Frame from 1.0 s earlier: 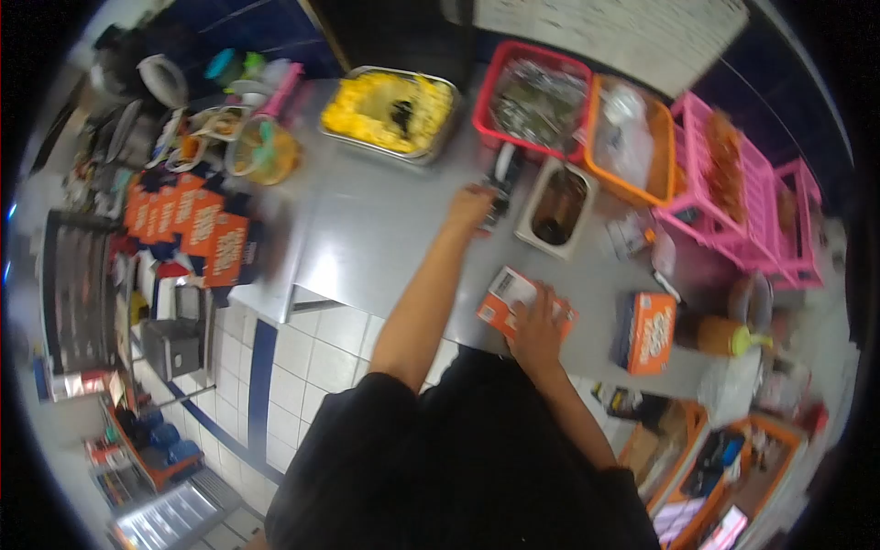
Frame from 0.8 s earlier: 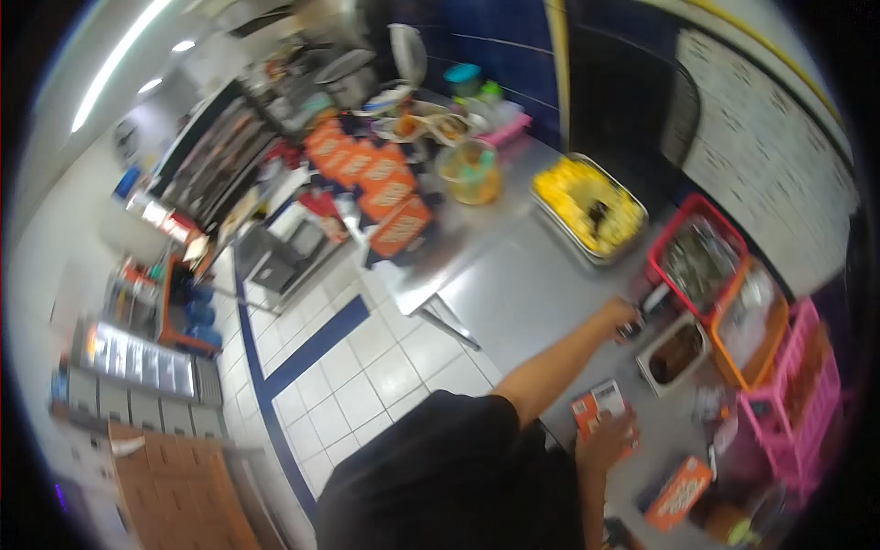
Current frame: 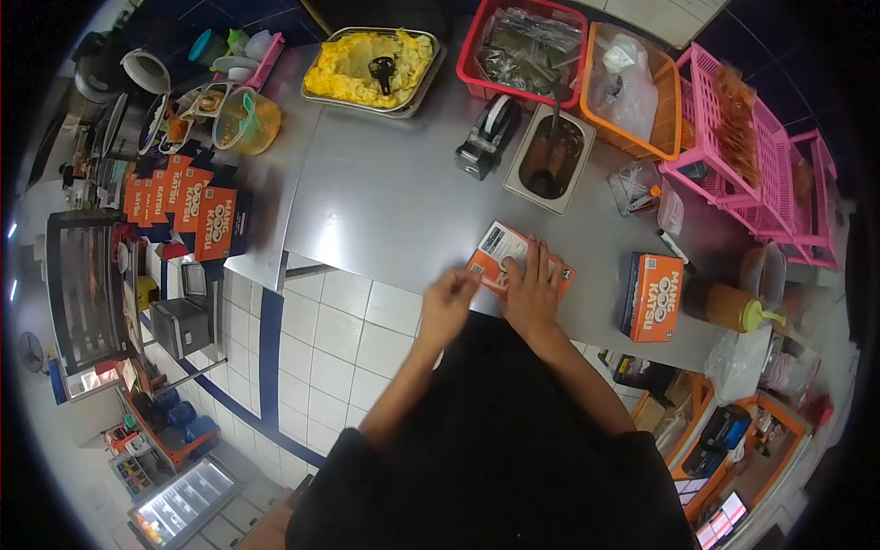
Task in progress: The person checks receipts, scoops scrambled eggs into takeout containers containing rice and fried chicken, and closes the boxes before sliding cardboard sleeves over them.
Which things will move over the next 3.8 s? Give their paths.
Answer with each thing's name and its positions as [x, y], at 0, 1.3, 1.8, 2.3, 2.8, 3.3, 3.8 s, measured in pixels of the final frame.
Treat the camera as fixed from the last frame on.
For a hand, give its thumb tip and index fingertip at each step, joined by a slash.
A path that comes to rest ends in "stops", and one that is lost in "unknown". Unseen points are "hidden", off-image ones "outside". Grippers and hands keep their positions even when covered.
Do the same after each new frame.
orange takeout box with receipt: [517, 265] [538, 296] [559, 288] [579, 280] stops
orange Mang Katsu takeout box: [653, 297] [660, 284] [644, 318] [634, 311] [676, 330] [675, 323] [675, 323]
left hand: [475, 276]/[474, 281] [552, 307]/[542, 267] [638, 295]/[647, 296] [642, 305]/[631, 296] [689, 328]/[680, 300] [631, 219]/[627, 215] [640, 331]/[638, 327]
right hand: [504, 289]/[512, 260] [632, 307]/[676, 284] [642, 357]/[669, 320] [750, 369]/[748, 370] [739, 366]/[742, 369] [755, 366]/[752, 371] [772, 395]/[768, 390]

